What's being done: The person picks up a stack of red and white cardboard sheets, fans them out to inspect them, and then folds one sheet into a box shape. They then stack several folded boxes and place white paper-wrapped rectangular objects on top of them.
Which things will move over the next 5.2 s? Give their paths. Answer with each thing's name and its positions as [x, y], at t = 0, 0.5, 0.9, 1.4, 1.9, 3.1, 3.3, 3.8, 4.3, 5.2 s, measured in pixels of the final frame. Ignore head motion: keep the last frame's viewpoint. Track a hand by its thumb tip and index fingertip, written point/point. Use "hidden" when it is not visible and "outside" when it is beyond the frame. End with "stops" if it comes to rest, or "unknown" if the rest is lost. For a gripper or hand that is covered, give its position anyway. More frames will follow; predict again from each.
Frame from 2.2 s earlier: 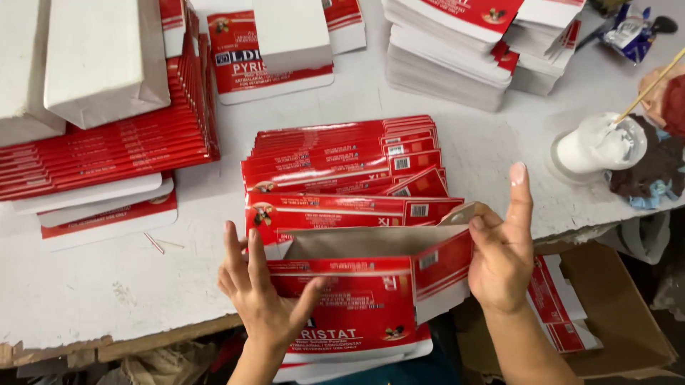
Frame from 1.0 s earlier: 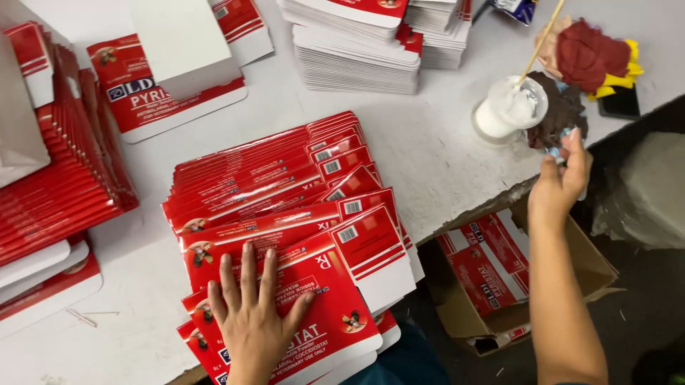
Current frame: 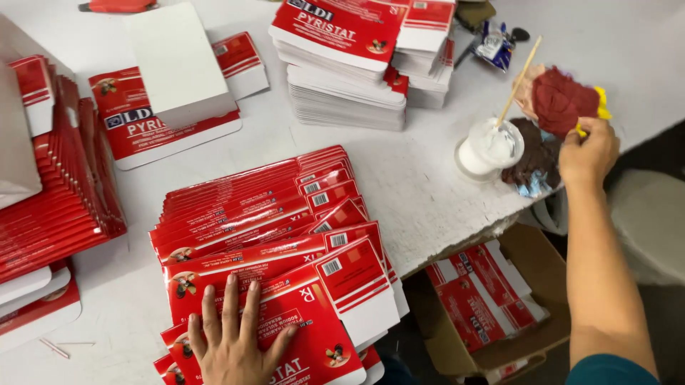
stack of red and white flat cartons: [268, 241] [268, 241] [268, 241] [261, 292] [268, 274] [275, 284] [275, 283] [271, 255] [271, 261] [269, 346]
single red and white carton: [294, 326] [294, 321] [287, 328] [269, 373] [286, 371] [316, 376] [309, 370] hidden hidden hidden
maroon and yellow cloth bundle: [561, 102] [596, 90] [548, 153] [407, 189] stops
left hand: [293, 328]/[251, 286] [297, 332]/[254, 287] [295, 326]/[250, 283] [292, 355]/[229, 266] [281, 373]/[234, 315] outside/[286, 286] outside/[285, 283] [270, 301]/[250, 242] [283, 201]/[244, 163] [275, 342]/[229, 293]
right hand: [574, 138]/[586, 128] [562, 121]/[566, 118] [514, 225]/[511, 203] [316, 306]/[304, 224] [353, 281]/[352, 234] [417, 206]/[352, 201] [410, 194]/[345, 196] [431, 181]/[366, 180] [333, 232]/[383, 176] [300, 277]/[288, 242]

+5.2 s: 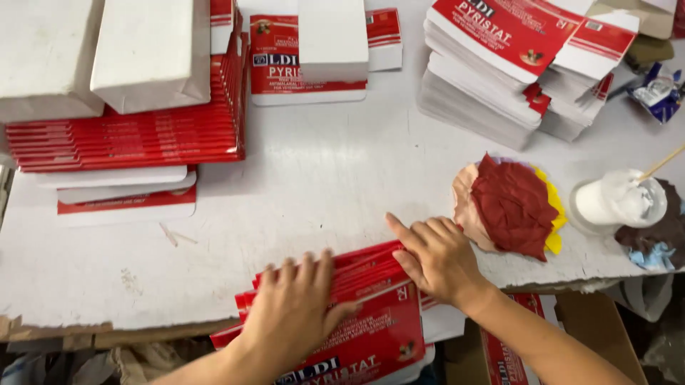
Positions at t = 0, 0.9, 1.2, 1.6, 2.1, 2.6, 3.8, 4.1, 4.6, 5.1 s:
stack of red and white flat cartons: [348, 305] [350, 317] [384, 279] [328, 176] [297, 185] [310, 166] [344, 187] [356, 196] [368, 157] [377, 154]
left hand: [351, 304]/[320, 245] [339, 339]/[320, 284] [320, 335]/[308, 267] [308, 293]/[257, 214] [313, 291]/[302, 245] [326, 291]/[311, 245] [243, 229]/[256, 174] [236, 196]/[276, 152] [289, 214]/[298, 159] [363, 234]/[288, 177]
right hand: [393, 253]/[388, 217] [542, 234]/[493, 189] [560, 251]/[529, 210] [464, 182]/[414, 152] [412, 153]/[427, 117] [415, 172]/[432, 131] [445, 140]/[448, 114] [448, 140]/[446, 112] [454, 82]/[454, 72] [485, 104]/[470, 96]

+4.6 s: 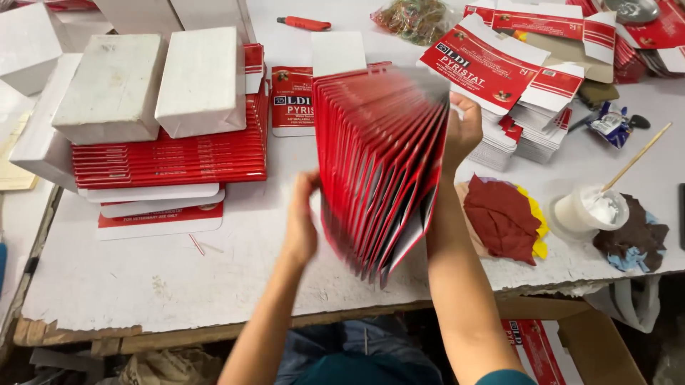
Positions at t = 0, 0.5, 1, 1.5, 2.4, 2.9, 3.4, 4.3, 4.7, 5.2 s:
stack of red and white flat cartons: [380, 166] [388, 163] [344, 202] [327, 207] [337, 213] [350, 212] [356, 227] [385, 294] [378, 301] [380, 307]
left hand: [320, 205]/[322, 168] [378, 226]/[318, 177] [335, 233]/[349, 156] [265, 267]/[282, 150] [267, 273]/[257, 173] [280, 265]/[228, 176] [281, 278]/[270, 223] [345, 186]/[350, 210] [347, 190]/[357, 212] [359, 193]/[362, 216]
right hand: [447, 108]/[446, 101] [471, 124]/[459, 119] [421, 241]/[443, 118] [413, 263]/[387, 147] [421, 257]/[406, 148] [448, 250]/[482, 155] [450, 275]/[510, 176] [480, 279]/[505, 202] [393, 266]/[411, 170] [414, 217]/[446, 164]

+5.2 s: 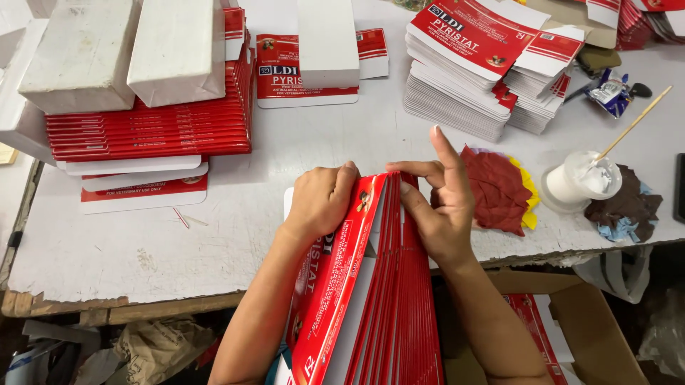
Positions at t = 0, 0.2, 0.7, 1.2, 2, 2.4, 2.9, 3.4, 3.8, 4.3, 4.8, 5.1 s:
stack of red and white flat cartons: [369, 280] [366, 278] [368, 278] [365, 274] [324, 233] [325, 235] [351, 193] [348, 171] [348, 174] [345, 183] [349, 196] [347, 206]
left hand: [349, 165]/[353, 190] [349, 165]/[353, 188] [349, 163]/[356, 190] [325, 173]/[337, 200] [285, 156]/[306, 168] [260, 136]/[284, 139] [228, 138]/[268, 136] [216, 181]/[254, 149] [268, 163]/[263, 162] [314, 126]/[296, 151] [312, 158]/[298, 137] [313, 189]/[266, 150]
right hand: [405, 188]/[437, 133] [398, 219]/[440, 131] [401, 224]/[444, 128] [485, 171]/[524, 131] [477, 273]/[476, 192] [458, 234]/[463, 159] [382, 294]/[385, 147] [409, 220]/[407, 117] [406, 155]/[380, 89] [392, 154]/[382, 102] [385, 151]/[387, 115] [386, 162]/[396, 121]

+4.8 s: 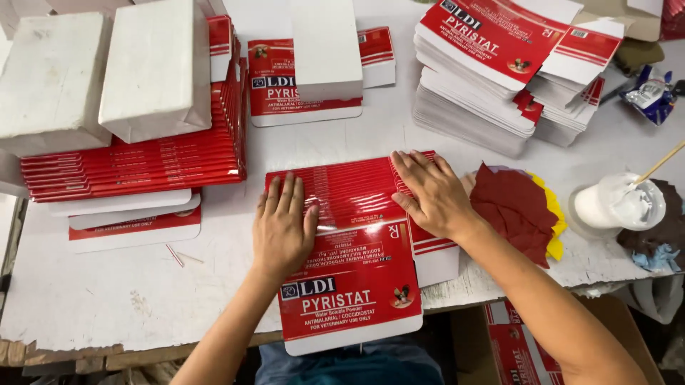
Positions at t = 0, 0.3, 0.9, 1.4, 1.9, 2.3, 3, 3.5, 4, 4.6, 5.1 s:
stack of red and white flat cartons: [353, 246] [351, 262] [352, 243] [355, 227] [367, 226] [359, 231] [362, 229] [362, 218] [369, 214] [373, 226] [372, 232]
white paper-wrapped block: [156, 66] [156, 66] [156, 66] [156, 66] [156, 66] [156, 66] [170, 78] [269, 9] [338, 36] [344, 80] [344, 80]
stained white paper-wrapped block: [51, 81] [51, 81] [51, 81] [51, 81] [51, 81] [51, 81] [51, 81] [51, 81] [51, 81] [76, 71] [102, 16]
left hand: [311, 206]/[295, 180] [312, 246]/[258, 203] [295, 240]/[268, 205] [301, 233]/[284, 205] [302, 234]/[272, 188] [301, 210]/[284, 190] [215, 69]/[118, 14] [301, 30]/outside [331, 3]/outside [123, 78]/[6, 19] [156, 41]/outside
right hand: [393, 194]/[395, 151] [395, 206]/[406, 158] [426, 222]/[458, 170] [427, 224]/[461, 175] [452, 242]/[448, 196] [427, 222]/[429, 193] [426, 214]/[462, 171] [430, 210]/[459, 169] [433, 211]/[465, 179] [439, 220]/[468, 181] [437, 219]/[466, 176]

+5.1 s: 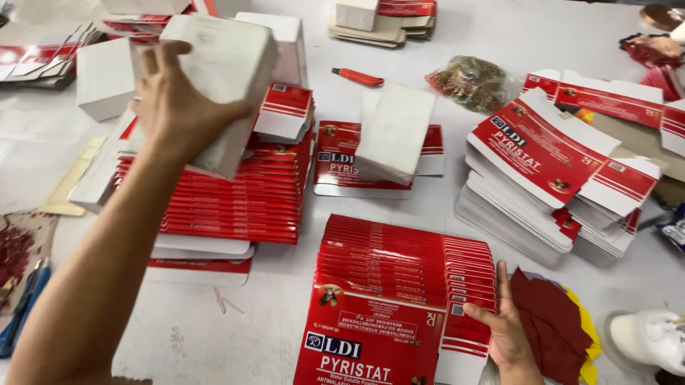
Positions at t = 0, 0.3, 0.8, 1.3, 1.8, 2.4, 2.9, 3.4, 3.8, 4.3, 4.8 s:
stack of red and white flat cartons: [398, 305] [397, 304] [396, 299] [403, 312] [327, 245] [224, 159] [216, 149] [224, 158] [212, 160] [222, 154] [219, 156]
stained white paper-wrapped block: [209, 88] [379, 97] [404, 110] [404, 110] [404, 110] [404, 110] [404, 110] [404, 110] [404, 110] [405, 103] [372, 116]
left hand: [247, 113]/[183, 47] [406, 113]/[368, 61] [386, 207]/[351, 153] [343, 286]/[332, 267] [238, 250]/[206, 216] [164, 122]/[139, 119] [201, 89]/[191, 71] [204, 96]/[194, 76] [209, 101]/[196, 81] stops
right hand: [469, 307]/[501, 266] [470, 306]/[503, 264] [468, 301]/[502, 264] [472, 311]/[480, 280] [417, 278]/[449, 214] [288, 140]/[337, 118] [280, 125]/[339, 102] [263, 103]/[273, 68] [263, 114]/[272, 77] [365, 94]/[422, 45] [351, 99]/[416, 41]

